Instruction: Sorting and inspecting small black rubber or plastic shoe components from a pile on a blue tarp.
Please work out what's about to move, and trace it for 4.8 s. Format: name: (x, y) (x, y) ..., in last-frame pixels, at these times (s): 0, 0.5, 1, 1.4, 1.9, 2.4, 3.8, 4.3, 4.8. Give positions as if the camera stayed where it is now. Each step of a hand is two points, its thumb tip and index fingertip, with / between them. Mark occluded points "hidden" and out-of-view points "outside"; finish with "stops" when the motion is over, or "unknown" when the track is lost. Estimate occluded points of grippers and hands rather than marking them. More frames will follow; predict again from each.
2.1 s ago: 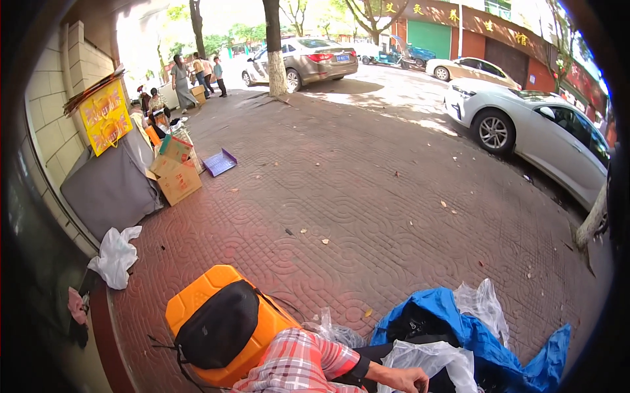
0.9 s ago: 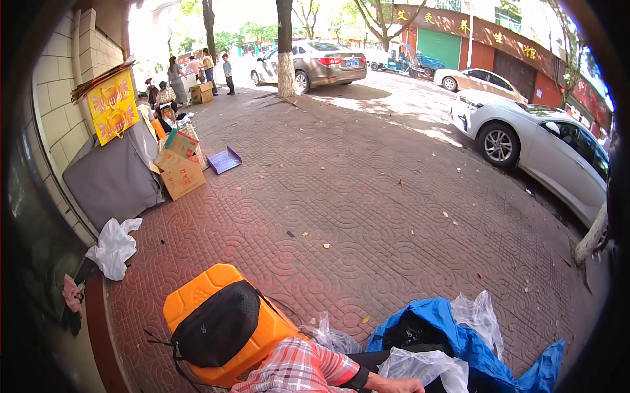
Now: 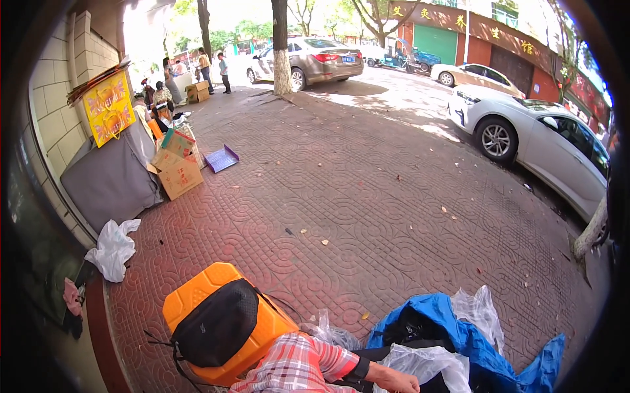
small metal clasp: hidden hidden hidden (403, 328) (410, 392) outside (421, 389) outside outside
left hand: outside (393, 387)/(397, 386) (415, 312)/(418, 307) (414, 320)/(418, 321) outside/(414, 392) outside/(420, 391) (420, 386)/(425, 384) outside outside

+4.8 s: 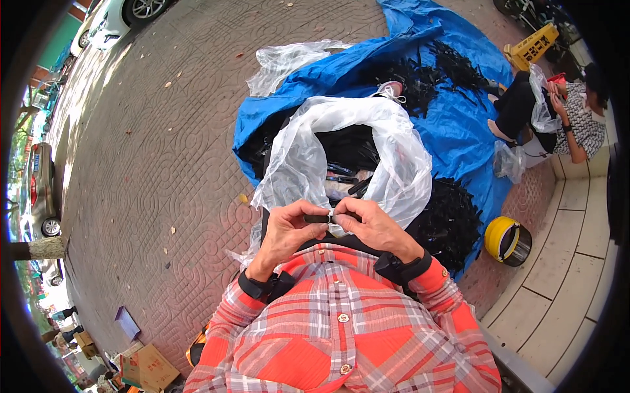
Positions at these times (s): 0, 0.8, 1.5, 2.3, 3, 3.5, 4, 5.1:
black strap: (325, 218) (321, 203) (328, 194) (327, 195) (338, 190) (342, 189) hidden hidden
small metal clasp: (331, 216) (326, 206) (322, 197) (323, 198) (318, 199) hidden hidden hidden
left hand: (324, 227)/(326, 213) (325, 210)/(320, 201) (319, 203)/(319, 196) (318, 200)/(322, 196) (313, 203)/(319, 189) (340, 201)/(339, 186) (334, 183)/(330, 177) (342, 201)/(336, 194)
right hand: (338, 220)/(338, 220) (313, 207)/(329, 201) (327, 186)/(326, 196) (331, 185)/(328, 198) (327, 226)/(323, 207) (331, 199)/(335, 190) (330, 193)/(315, 169) (334, 190)/(329, 193)

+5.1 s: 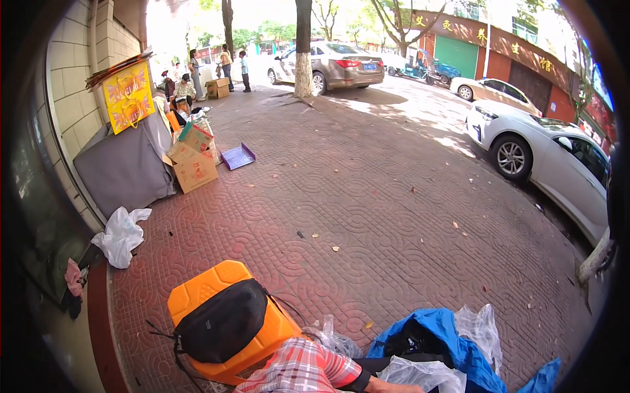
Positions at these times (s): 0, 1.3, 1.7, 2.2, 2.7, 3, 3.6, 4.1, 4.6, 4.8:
left hand: outside outside (410, 378)/(415, 375) (408, 328)/(407, 325) (308, 359)/(307, 359) (333, 318)/(329, 315) (355, 304)/(351, 303) (365, 316)/(361, 316) (367, 327)/(362, 328) (368, 336)/(363, 337)
right hand: outside outside (403, 390)/(402, 389) outside outside outside outside outside outside outside

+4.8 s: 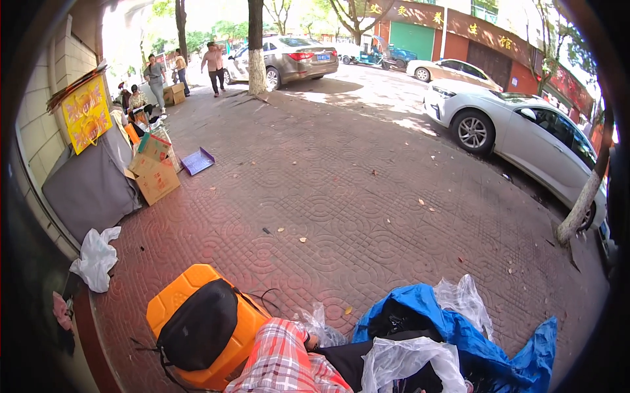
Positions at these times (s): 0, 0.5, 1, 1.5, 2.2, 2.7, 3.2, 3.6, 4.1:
black strap: hidden hidden hidden outside outside outside (396, 392) (392, 390) (400, 385)
bunch of metal clasps: hidden (374, 350) (385, 369) (396, 389) (387, 383) (395, 382) (390, 384) (389, 381) (393, 378)
left hand: (348, 321)/(343, 323) (386, 357)/(386, 364) (412, 382)/(416, 387) (407, 387)/(410, 391) (398, 386)/(400, 388) (400, 388)/(400, 391) outside outside (397, 390)/(401, 386)

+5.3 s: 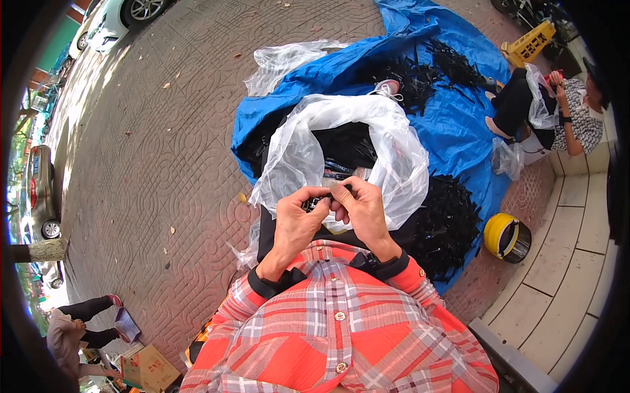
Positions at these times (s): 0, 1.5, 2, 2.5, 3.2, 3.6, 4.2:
black strap: (335, 194) hidden (324, 191) (339, 182) hidden hidden hidden
left hand: (327, 198)/(330, 193) (343, 188)/(345, 184) (322, 171)/(328, 169) (329, 174)/(335, 171) (345, 186)/(348, 181) (353, 195)/(348, 186) (353, 192)/(351, 185)

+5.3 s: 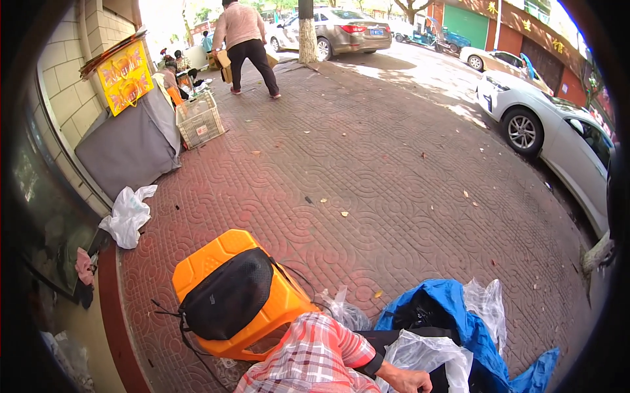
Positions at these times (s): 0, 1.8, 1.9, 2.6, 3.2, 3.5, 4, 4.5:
bunch of metal clasps: hidden hidden hidden hidden (410, 360) (406, 378) (404, 377) (413, 380)
black strap: hidden hidden hidden hidden (413, 383) outside stops
left hand: outside (417, 392)/(419, 388) (414, 390)/(416, 386) (432, 295)/(429, 297) (422, 363)/(426, 365) (417, 383)/(419, 385) stops
right hand: outside outside/(409, 389) (411, 389)/(407, 385) (404, 392)/(405, 390) (405, 392)/(410, 386) outside outside outside

